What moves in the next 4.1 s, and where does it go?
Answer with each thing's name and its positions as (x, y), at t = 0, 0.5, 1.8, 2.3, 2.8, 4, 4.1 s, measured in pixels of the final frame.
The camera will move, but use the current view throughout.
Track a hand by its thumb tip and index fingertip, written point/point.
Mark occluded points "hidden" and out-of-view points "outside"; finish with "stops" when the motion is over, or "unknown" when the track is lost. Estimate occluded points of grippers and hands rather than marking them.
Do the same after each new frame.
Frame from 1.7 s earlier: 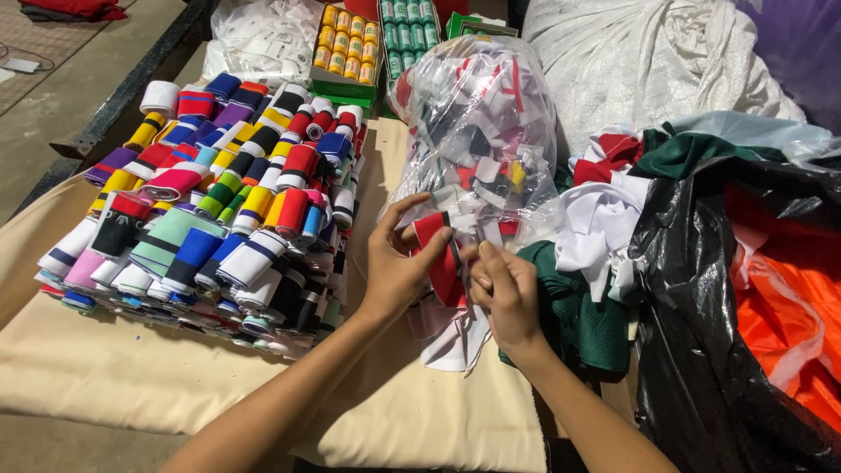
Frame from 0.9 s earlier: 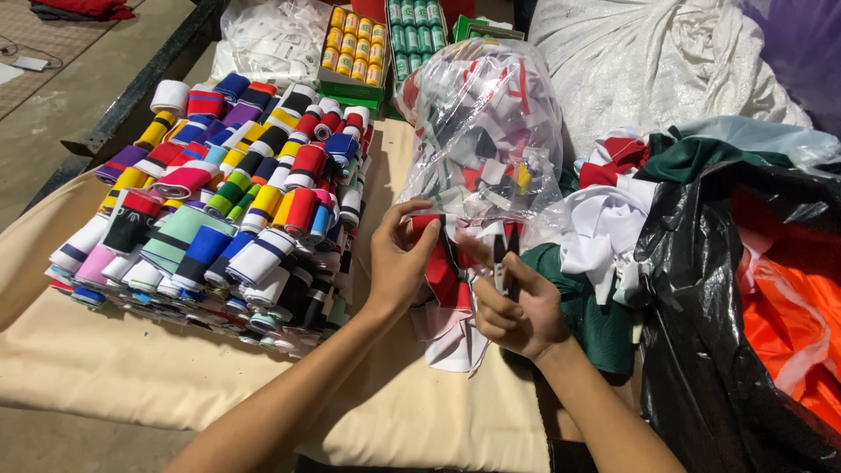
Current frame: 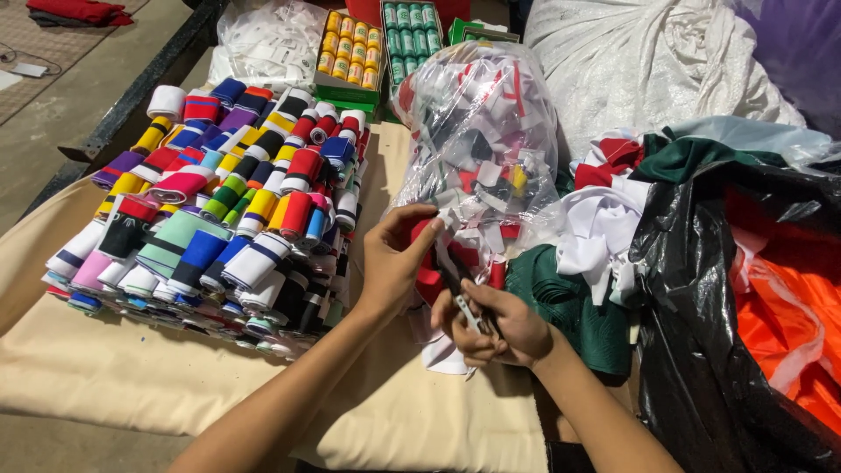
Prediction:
red fabric strip with black and white stripes: (434, 263) (453, 260) (460, 260) (448, 262) (456, 257) (462, 250) (459, 244)
small black thread snips: (465, 297) (513, 249) (520, 251) (493, 271) (515, 259) (524, 247) (515, 245)
left hand: (441, 220)/(436, 204) (456, 248)/(437, 194) (460, 267)/(446, 210) (449, 234)/(439, 207) (464, 261)/(462, 214) (475, 268)/(466, 272) (473, 260)/(468, 274)
right hand: (469, 280)/(434, 317) (481, 241)/(475, 241) (486, 240)/(484, 249) (456, 279)/(473, 295) (479, 246)/(481, 254) (487, 241)/(489, 246) (484, 233)/(479, 238)

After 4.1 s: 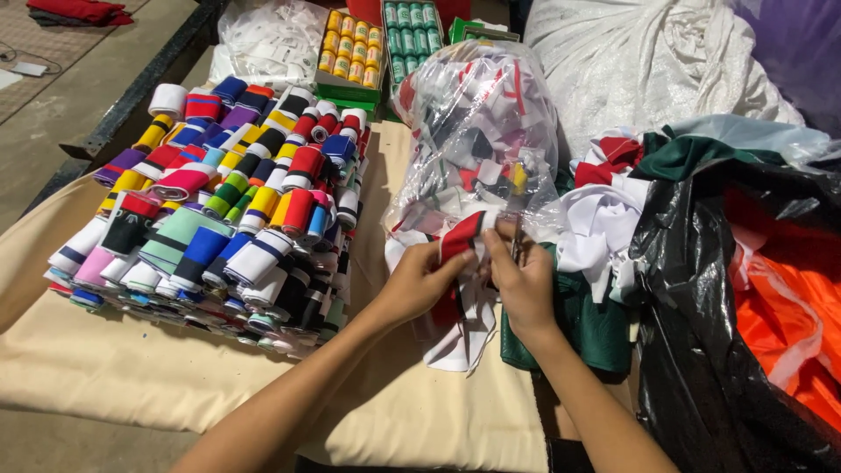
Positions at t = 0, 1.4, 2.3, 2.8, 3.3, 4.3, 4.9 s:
red fabric strip with black and white stripes: (461, 240) (449, 241) (458, 256) (452, 246) (450, 244) (436, 240) (436, 244)
small black thread snips: (516, 242) (515, 233) (515, 243) (508, 244) (509, 246) (464, 259) (458, 244)
left hand: (475, 256)/(470, 270) (463, 246)/(430, 228) (460, 238)/(437, 277) (464, 253)/(436, 223) (460, 250)/(431, 222) (448, 236)/(416, 221) (445, 234)/(413, 219)
right hand: (486, 230)/(481, 234) (494, 234)/(489, 233) (479, 238)/(487, 218) (482, 237)/(485, 227) (477, 243)/(488, 227) (473, 241)/(459, 288) (468, 245)/(455, 285)

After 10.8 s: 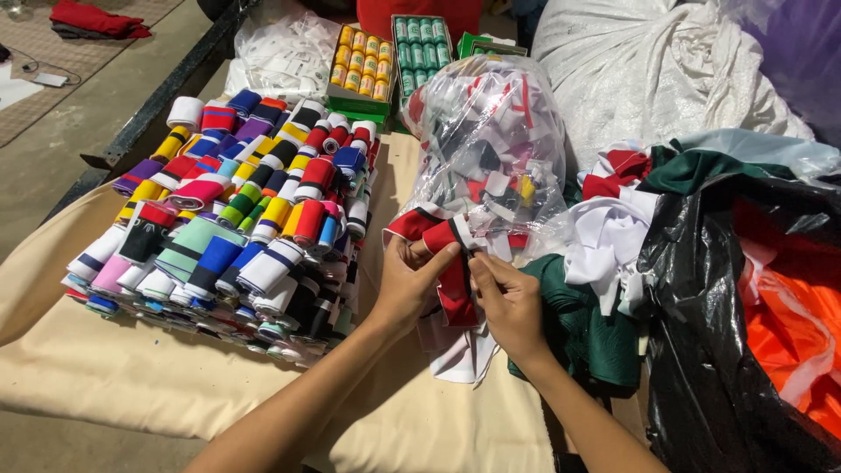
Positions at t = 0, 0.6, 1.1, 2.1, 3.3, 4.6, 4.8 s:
left hand: (452, 248)/(434, 222) (448, 250)/(423, 220) (448, 258)/(416, 221) (452, 260)/(416, 217) (452, 257)/(435, 220) (451, 255)/(425, 231) (451, 255)/(426, 227)
right hand: (473, 259)/(467, 295) (473, 266)/(468, 253) (472, 264)/(459, 272) (477, 262)/(463, 277) (473, 265)/(465, 256) (476, 263)/(473, 264) (477, 262)/(474, 264)

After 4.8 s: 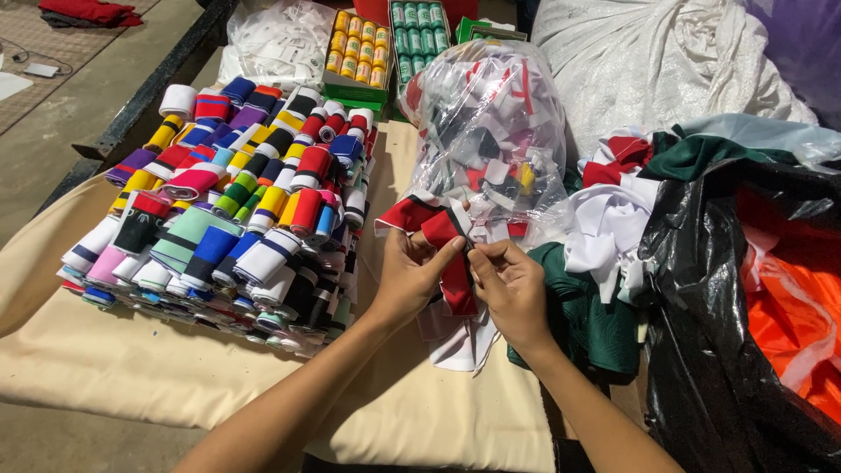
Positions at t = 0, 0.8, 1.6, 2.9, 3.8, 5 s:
red fabric strip with black and white stripes: (444, 242) (440, 240) (457, 249) (460, 242) (463, 237) (456, 249)
small black thread snips: (470, 251) (466, 253) (511, 240) (508, 235) (511, 238) (505, 243)
left hand: (449, 244)/(423, 216) (445, 239)/(419, 207) (481, 240)/(466, 240) (462, 235)/(445, 215) (459, 240)/(444, 211) (462, 245)/(436, 220)
right hand: (474, 251)/(472, 254) (474, 250)/(467, 256) (486, 233)/(482, 252) (488, 234)/(482, 255) (492, 239)/(485, 255) (484, 245)/(480, 252)

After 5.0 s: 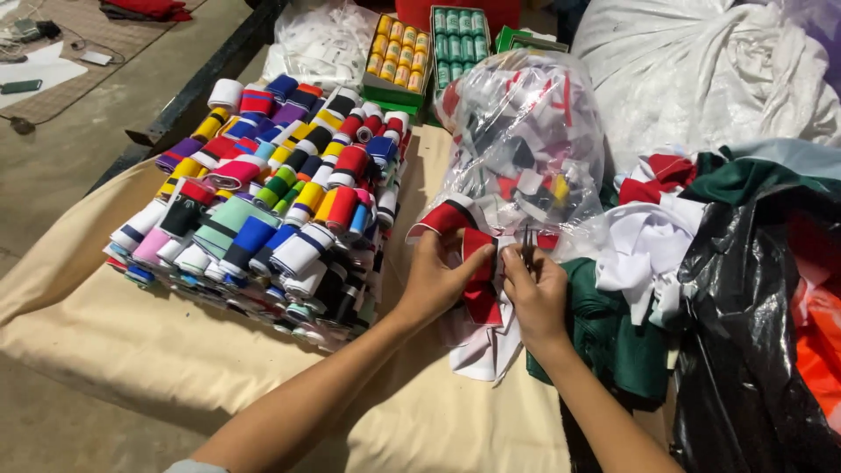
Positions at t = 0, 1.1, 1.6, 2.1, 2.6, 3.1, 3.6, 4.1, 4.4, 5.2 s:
red fabric strip with black and white stripes: (478, 252) (473, 250) (495, 262) (495, 258) (486, 272) (485, 269) (488, 270) (485, 280) (481, 273) (478, 268)
small black thread snips: (528, 250) (527, 249) (556, 250) (555, 250) (547, 251) (547, 253) (543, 252) (548, 256) (548, 255) (532, 263)
left hand: (484, 249)/(460, 222) (484, 240)/(457, 226) (476, 236)/(462, 278) (458, 216)/(470, 257) (464, 227)/(472, 273) (490, 246)/(473, 219) (493, 249)/(486, 214) (505, 245)/(507, 232) (495, 245)/(490, 219) (484, 240)/(474, 207)
right hand: (507, 250)/(502, 258) (505, 244)/(505, 254) (534, 247)/(529, 250) (533, 251)/(528, 254) (525, 251)/(519, 248) (512, 244)/(505, 248) (512, 252)/(510, 256) (519, 249)/(513, 255) (514, 246)/(507, 248) (495, 258)/(496, 259)

